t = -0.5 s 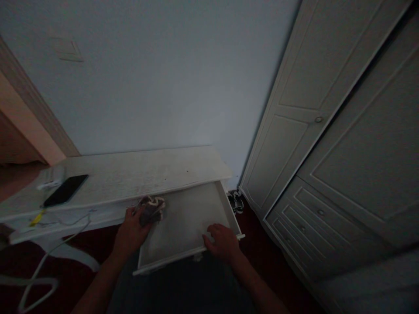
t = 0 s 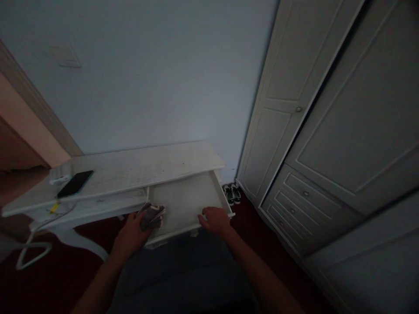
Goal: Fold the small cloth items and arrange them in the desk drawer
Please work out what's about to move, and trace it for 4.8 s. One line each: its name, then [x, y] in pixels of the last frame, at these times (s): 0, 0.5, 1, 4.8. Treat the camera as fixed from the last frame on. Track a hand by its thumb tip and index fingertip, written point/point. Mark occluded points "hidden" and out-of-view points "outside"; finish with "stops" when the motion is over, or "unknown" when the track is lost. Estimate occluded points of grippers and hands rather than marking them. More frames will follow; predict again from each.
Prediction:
brown patterned cloth: [152, 216] [150, 210] [145, 229] [227, 188]
left hand: [151, 223]/[149, 211] [154, 215]/[152, 207] [150, 236]/[146, 231] [178, 232]/[174, 235]
right hand: [199, 215]/[204, 217] [199, 216]/[204, 217] [199, 215]/[204, 216] [220, 176]/[218, 182]

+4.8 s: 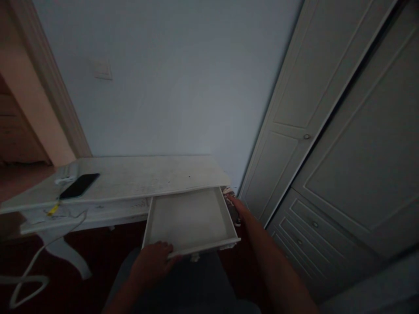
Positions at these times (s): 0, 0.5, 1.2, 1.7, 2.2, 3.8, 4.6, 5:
brown patterned cloth: [232, 208] [240, 229] [244, 225] [234, 229] [167, 245] [147, 250] [155, 253] [142, 221]
left hand: [177, 253]/[172, 256] [177, 257]/[172, 254] [178, 256]/[171, 255] [178, 255]/[169, 255] [164, 257]/[171, 243] [145, 232]/[146, 225] [142, 226]/[147, 218] [116, 239]/[127, 229]
right hand: [226, 194]/[223, 200] [231, 223]/[232, 225] [244, 231]/[241, 223] [238, 236]/[236, 229] [165, 263]/[168, 246] [149, 270]/[155, 254] [156, 270]/[163, 253] [139, 226]/[145, 216]

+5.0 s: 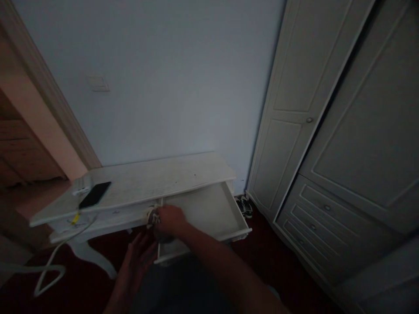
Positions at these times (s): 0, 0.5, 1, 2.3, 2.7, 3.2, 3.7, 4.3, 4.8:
brown patterned cloth: [156, 222] [169, 235] [215, 161] [219, 169] stops
white desk drawer: [200, 217] [200, 217] [198, 213] [189, 199] stops
left hand: [134, 240]/[143, 230] [193, 258]/[196, 245] [200, 235]/[205, 231] [175, 178]/[171, 172] [177, 182]/[173, 175] stops
right hand: [153, 226]/[157, 217] [178, 235]/[174, 226] [219, 170]/[216, 159] [192, 172]/[192, 167] [190, 173]/[192, 167] stops

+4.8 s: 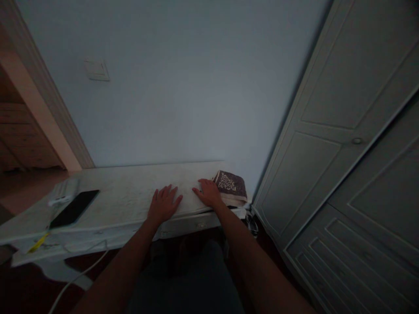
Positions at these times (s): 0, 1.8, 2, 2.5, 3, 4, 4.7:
brown patterned cloth: [230, 188] [230, 188] [230, 188] [226, 184] [227, 186] [200, 260] [174, 266]
white desk drawer: [190, 225] [202, 234] [201, 247] [206, 255] [204, 262] stops
left hand: [179, 197]/[175, 188] [190, 244]/[194, 234] [184, 276]/[192, 268] [182, 298]/[194, 287] unknown
right hand: [193, 188]/[198, 181] [210, 240]/[205, 259] [211, 284]/[208, 295] [224, 202]/[225, 179] [231, 202]/[229, 181] [197, 281]/[190, 244] [174, 279]/[167, 258]

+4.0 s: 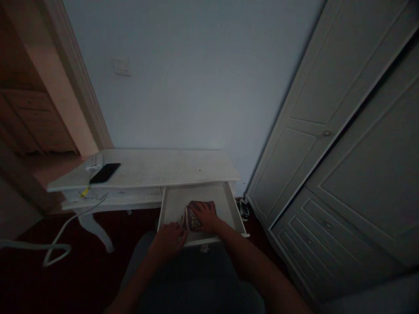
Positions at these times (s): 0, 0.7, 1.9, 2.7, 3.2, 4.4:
brown patterned cloth: [197, 217] [178, 219] [209, 206] [208, 202] [182, 220] [207, 202]
right hand: [194, 231]/[190, 207] [178, 228]/[173, 215] [208, 210]/[208, 197] [205, 204]/[208, 194] [179, 229]/[174, 215] [204, 207]/[207, 194]

